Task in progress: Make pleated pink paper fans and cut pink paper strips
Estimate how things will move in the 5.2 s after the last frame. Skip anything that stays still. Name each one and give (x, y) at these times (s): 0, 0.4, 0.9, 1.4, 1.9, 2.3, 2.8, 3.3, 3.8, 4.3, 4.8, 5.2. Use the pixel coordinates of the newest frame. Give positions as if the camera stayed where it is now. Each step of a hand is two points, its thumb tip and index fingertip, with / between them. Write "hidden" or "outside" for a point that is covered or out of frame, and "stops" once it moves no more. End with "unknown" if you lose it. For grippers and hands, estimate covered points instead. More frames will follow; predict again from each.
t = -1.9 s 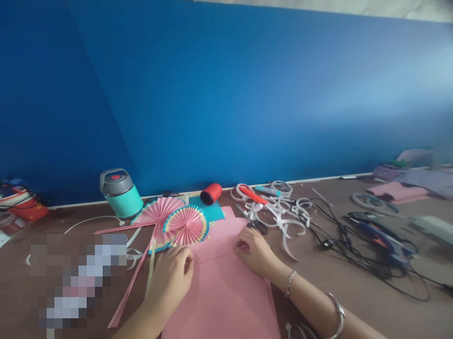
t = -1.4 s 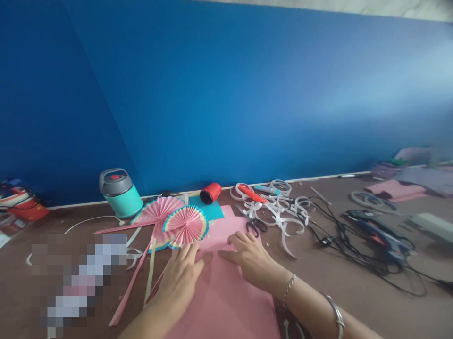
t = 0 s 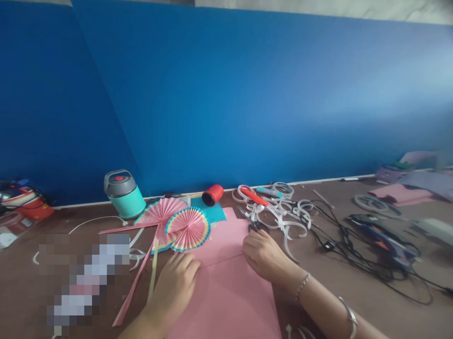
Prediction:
folded pink paper strip: (218, 245) (218, 245) (219, 242) (218, 240) (217, 240) (217, 242) (211, 244) (215, 229) (204, 216) (199, 210) (200, 216) (200, 220)
black-handled scissors: (256, 223) (256, 223) (256, 223) (256, 223) (256, 223) (256, 223) (256, 223) (256, 223) (255, 229) (243, 227) (243, 239) (248, 239)
left hand: (191, 270)/(200, 271) (194, 264)/(199, 270) (191, 261)/(198, 263) (187, 270)/(207, 261) (175, 276)/(188, 283) (163, 271)/(173, 285) (232, 243)/(236, 248) (233, 242)/(235, 247) (220, 234)/(219, 239) (214, 229)/(214, 236) (215, 231)/(217, 233) (217, 233)/(220, 226)
right hand: (247, 250)/(250, 260) (246, 247)/(247, 254) (248, 246)/(242, 248) (247, 258)/(226, 255) (249, 245)/(238, 239) (244, 248)/(247, 257) (245, 253)/(238, 256) (237, 243)/(247, 255) (257, 230)/(257, 229) (247, 233)/(239, 217) (251, 241)/(236, 241) (263, 232)/(242, 245)

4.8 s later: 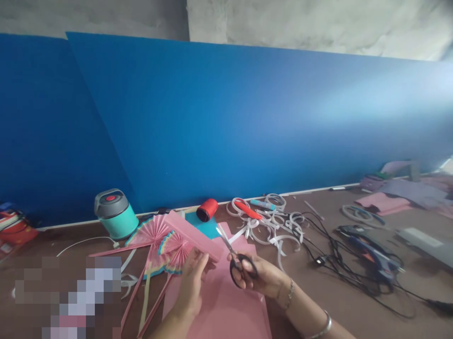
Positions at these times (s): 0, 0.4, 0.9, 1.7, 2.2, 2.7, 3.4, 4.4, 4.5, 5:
folded pink paper strip: (194, 236) (194, 241) (196, 242) (204, 248) (204, 248) (204, 248) (206, 252) (209, 253) (210, 254) (212, 256)
black-handled scissors: (236, 260) (242, 261) (240, 263) (241, 269) (242, 266) (242, 266) (251, 243) (246, 252) (245, 251) (241, 255)
left hand: (210, 252)/(211, 253) (211, 255)/(214, 246) (210, 258)/(210, 248) (214, 265)/(220, 256) (215, 266)/(222, 261) (215, 265)/(221, 261) (216, 271)/(222, 248) (218, 271)/(226, 250) (219, 272)/(226, 249) (223, 276)/(231, 250)
right hand: (244, 264)/(230, 262) (256, 253)/(236, 267) (251, 258)/(234, 270) (249, 251)/(231, 275) (249, 247)/(229, 274) (249, 249)/(229, 273) (245, 252)/(245, 240) (246, 257)/(242, 244) (248, 256)/(243, 242) (237, 258)/(236, 246)

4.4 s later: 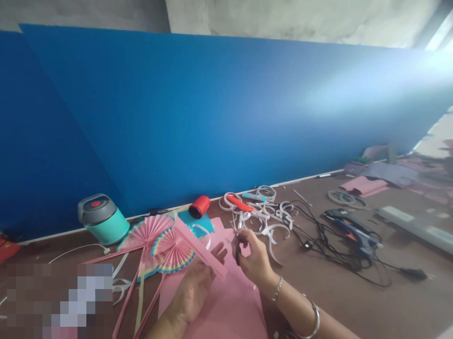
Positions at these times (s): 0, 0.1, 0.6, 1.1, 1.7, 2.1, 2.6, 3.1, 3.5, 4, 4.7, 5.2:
folded pink paper strip: (200, 249) (202, 249) (203, 252) (204, 251) (202, 250) (191, 244) (178, 230) (182, 230) stops
black-handled scissors: (237, 244) (237, 243) (233, 247) (233, 245) (233, 244) (245, 228) (232, 256) (226, 268) stops
left hand: (210, 265)/(217, 244) (211, 266)/(217, 244) (215, 270)/(222, 244) (214, 269)/(222, 247) (217, 267)/(224, 250) (208, 253)/(213, 247) (194, 244)/(195, 244) (200, 245)/(198, 247) stops
right hand: (238, 249)/(233, 237) (240, 248)/(234, 235) (229, 250)/(228, 239) (231, 248)/(229, 237) (230, 249)/(228, 238) (244, 236)/(242, 224) (230, 266)/(228, 263) (223, 278)/(221, 275) stops

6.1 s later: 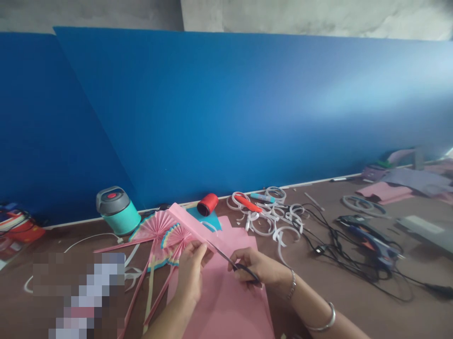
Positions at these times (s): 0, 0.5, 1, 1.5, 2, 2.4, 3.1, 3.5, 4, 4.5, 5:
folded pink paper strip: (193, 227) (193, 227) (194, 228) (196, 228) (200, 228) (199, 230) (208, 234) (199, 231) (194, 229) (197, 231) (206, 234)
black-handled scissors: (235, 266) (235, 266) (236, 266) (235, 266) (234, 266) (234, 268) (238, 250) (237, 251) (238, 264) (238, 267) (233, 266)
left hand: (208, 242)/(206, 246) (208, 243)/(205, 245) (210, 242)/(206, 246) (211, 244)/(207, 247) (213, 245)/(208, 248) (212, 245)/(208, 247) (214, 245)/(212, 251) (200, 238)/(199, 242) (196, 237)/(194, 241) (198, 237)/(195, 244) (209, 242)/(207, 248)
right hand: (233, 278)/(230, 273) (234, 279)/(231, 272) (234, 281)/(231, 272) (232, 281)/(229, 271) (233, 281)/(229, 270) (232, 281)/(229, 272) (232, 262)/(231, 247) (234, 262)/(231, 254) (239, 279)/(232, 271) (240, 281)/(232, 273) (235, 280)/(225, 270)

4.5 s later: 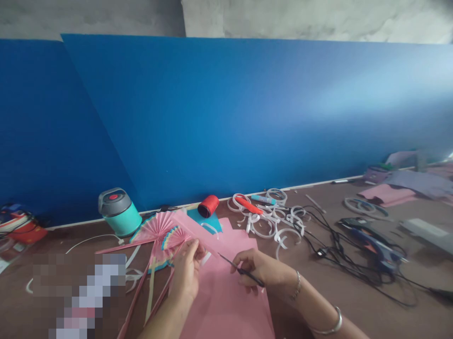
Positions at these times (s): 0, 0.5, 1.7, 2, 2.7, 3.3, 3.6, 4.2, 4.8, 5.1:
folded pink paper strip: (198, 233) (207, 236) (207, 236) (207, 237) (209, 237) (210, 238) (212, 239) (199, 233) (210, 236) (204, 235)
black-handled scissors: (239, 269) (234, 268) (234, 269) (235, 270) (235, 270) (235, 269) (236, 270) (242, 249) (240, 255) (238, 261)
left hand: (199, 239)/(196, 246) (210, 244)/(208, 250) (210, 245)/(208, 249) (209, 245)/(208, 250) (211, 246)/(209, 252) (215, 248)/(212, 255) (216, 249)/(213, 257) (207, 244)/(205, 250) (206, 242)/(206, 246) (199, 238)/(200, 241)
right hand: (241, 284)/(233, 275) (236, 283)/(226, 273) (233, 282)/(227, 278) (234, 283)/(228, 279) (232, 284)/(228, 279) (232, 283)/(230, 279) (233, 284)/(229, 279) (235, 258)/(232, 249) (231, 267)/(231, 252) (237, 280)/(229, 266)

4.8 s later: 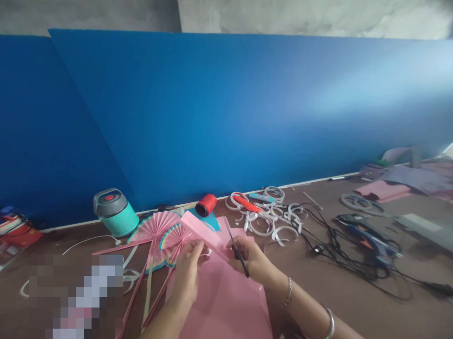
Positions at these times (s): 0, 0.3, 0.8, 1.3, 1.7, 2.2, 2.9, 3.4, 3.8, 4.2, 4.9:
folded pink paper strip: (207, 235) (201, 234) (214, 243) (212, 242) (216, 246) (216, 246) (217, 246) (217, 246) (217, 247) (214, 244) (210, 238)
black-handled scissors: (237, 253) (235, 260) (238, 272) (239, 273) (236, 270) (235, 270) (234, 270) (235, 270) (235, 269) (243, 277) (234, 256)
left hand: (203, 241)/(203, 246) (196, 237)/(197, 240) (205, 243)/(204, 247) (203, 242)/(200, 245) (211, 247)/(209, 254) (211, 247)/(210, 253) (213, 248)/(209, 256) (214, 248)/(209, 257) (213, 249)/(210, 256) (207, 244)/(204, 252) (213, 245)/(210, 254)
right hand: (229, 266)/(228, 250) (234, 278)/(226, 265) (235, 288)/(225, 278) (232, 291)/(225, 274) (231, 286)/(225, 276) (228, 284)/(224, 276) (226, 283)/(225, 279) (228, 282)/(223, 277) (227, 284)/(225, 278) (238, 298)/(229, 281) (227, 264)/(225, 252)

